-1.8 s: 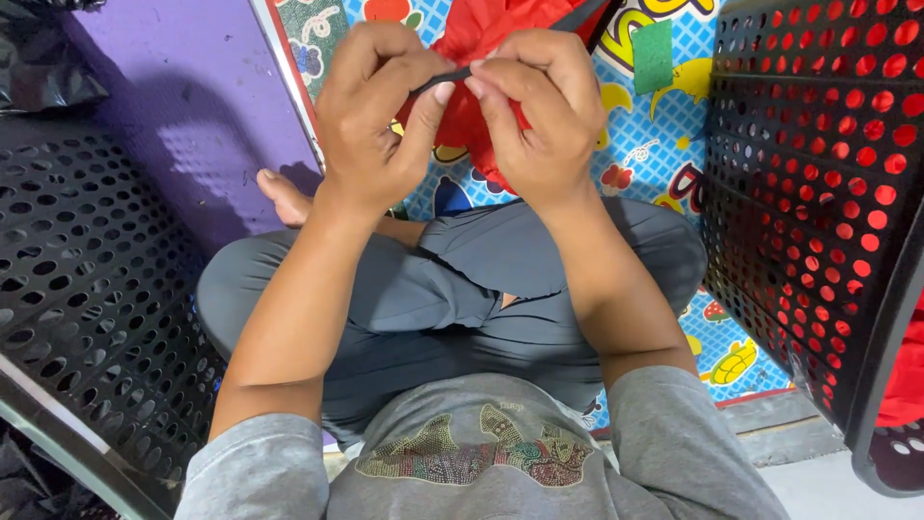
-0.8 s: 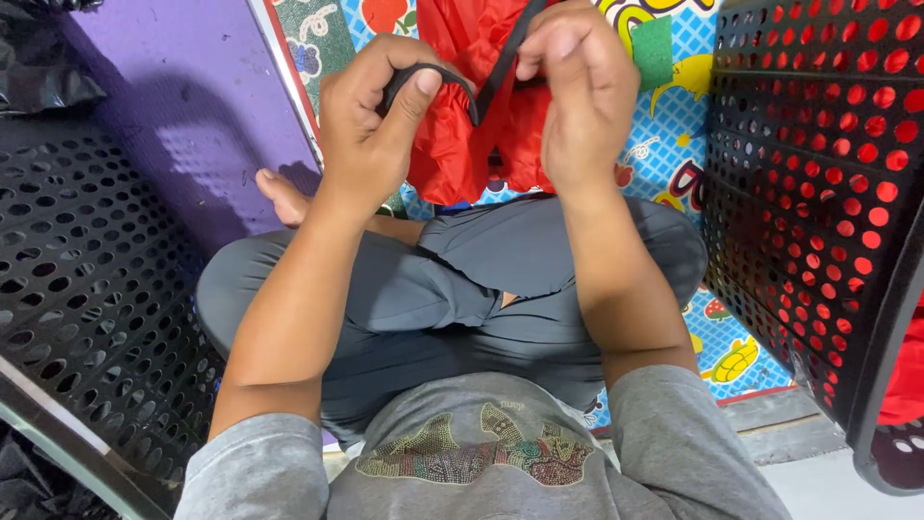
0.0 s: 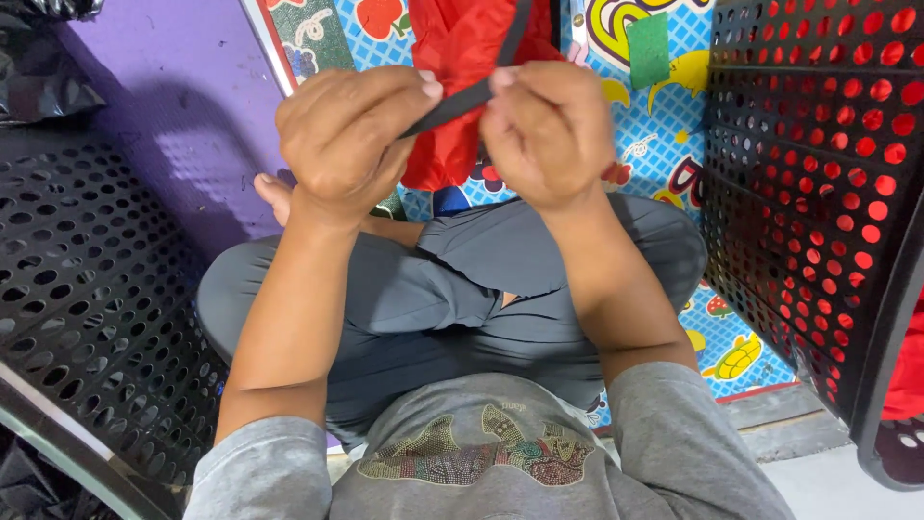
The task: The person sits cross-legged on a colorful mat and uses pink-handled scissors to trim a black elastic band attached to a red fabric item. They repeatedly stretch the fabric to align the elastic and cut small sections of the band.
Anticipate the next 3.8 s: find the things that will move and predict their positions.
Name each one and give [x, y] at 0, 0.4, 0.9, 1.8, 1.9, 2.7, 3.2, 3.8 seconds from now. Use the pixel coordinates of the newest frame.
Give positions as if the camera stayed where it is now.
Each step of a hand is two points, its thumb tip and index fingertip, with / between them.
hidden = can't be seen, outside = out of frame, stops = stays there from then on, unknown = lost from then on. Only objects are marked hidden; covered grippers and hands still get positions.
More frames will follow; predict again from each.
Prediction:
red fabric item with black elastic band: [462, 79] [468, 96] [481, 93] [459, 82] [443, 79] [425, 91] [414, 87] [432, 81]
left hand: [423, 92]/[429, 93] [388, 76]/[366, 101] [436, 79]/[387, 79] [379, 69]/[347, 89] [342, 48]/[297, 77] [311, 35]/[326, 62] [384, 80]/[376, 74] [394, 71]/[360, 44]
right hand: [496, 87]/[498, 82] [542, 79]/[550, 84] [606, 61]/[617, 44] [531, 71]/[531, 64] [563, 64]/[559, 52] [621, 31]/[606, 51] [473, 89]/[492, 77] [546, 61]/[533, 21]

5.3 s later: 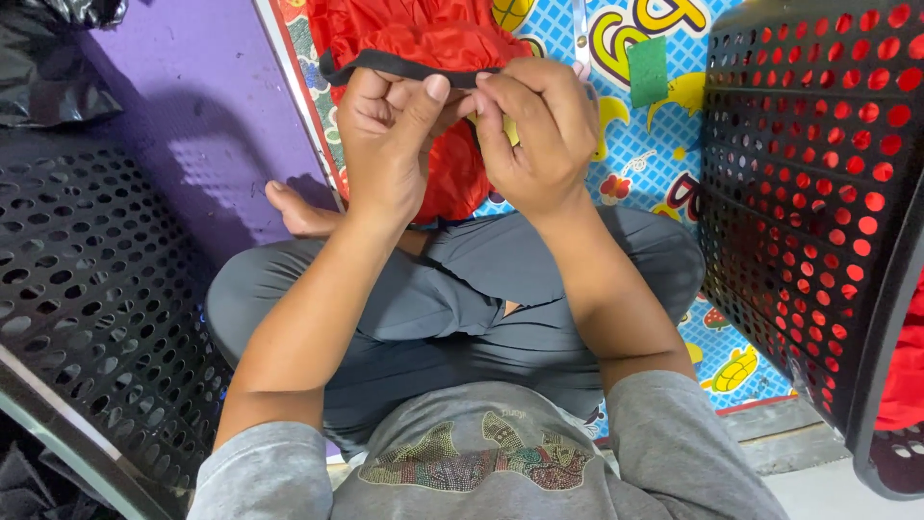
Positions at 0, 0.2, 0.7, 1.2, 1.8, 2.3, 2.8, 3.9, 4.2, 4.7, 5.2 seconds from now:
red fabric item with black elastic band: [426, 61] [429, 57] [437, 58] [433, 62] [428, 54] [444, 72] [427, 87] [375, 90] [375, 94] [375, 93] [368, 93]
pink-handled scissors: [580, 45] [580, 45] [580, 45] [580, 45] [580, 45] [578, 51] [578, 53] [483, 81] [466, 84] stops
left hand: [433, 90]/[424, 78] [450, 97]/[439, 82] [449, 96]/[441, 78] [454, 104]/[439, 87] [446, 91]/[434, 82] [424, 76]/[394, 70] [397, 62]/[361, 18] [330, 37]/outside [339, 38]/outside [342, 39]/outside [326, 39]/outside
right hand: [477, 90]/[482, 78] [487, 85]/[495, 74] [525, 80]/[531, 78] [493, 78]/[500, 80] [490, 89]/[496, 84] [523, 61]/[518, 66] [577, 96]/[597, 84] [493, 149]/[528, 113] [494, 141]/[515, 110] [500, 127]/[520, 108] [498, 135]/[518, 117]

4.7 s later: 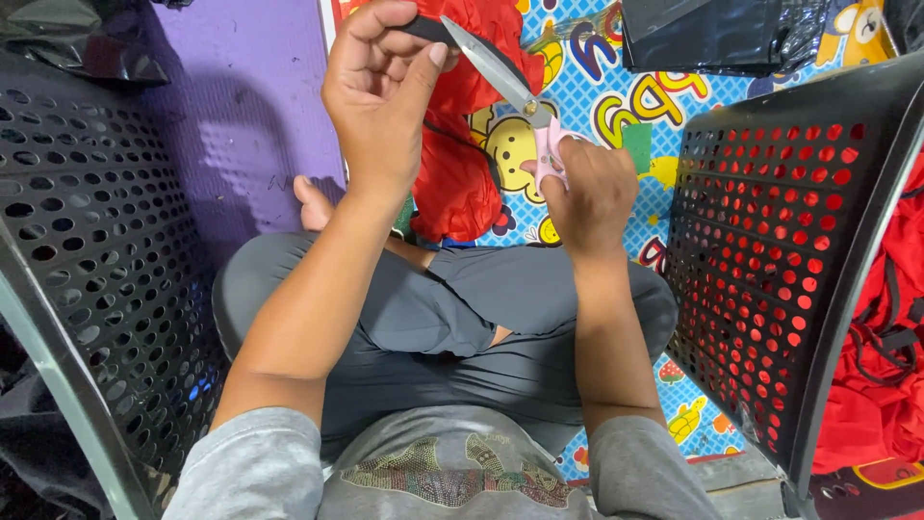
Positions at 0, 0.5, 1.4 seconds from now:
right hand: [533, 159]/[557, 145] [529, 166]/[553, 152] [515, 175]/[547, 156]

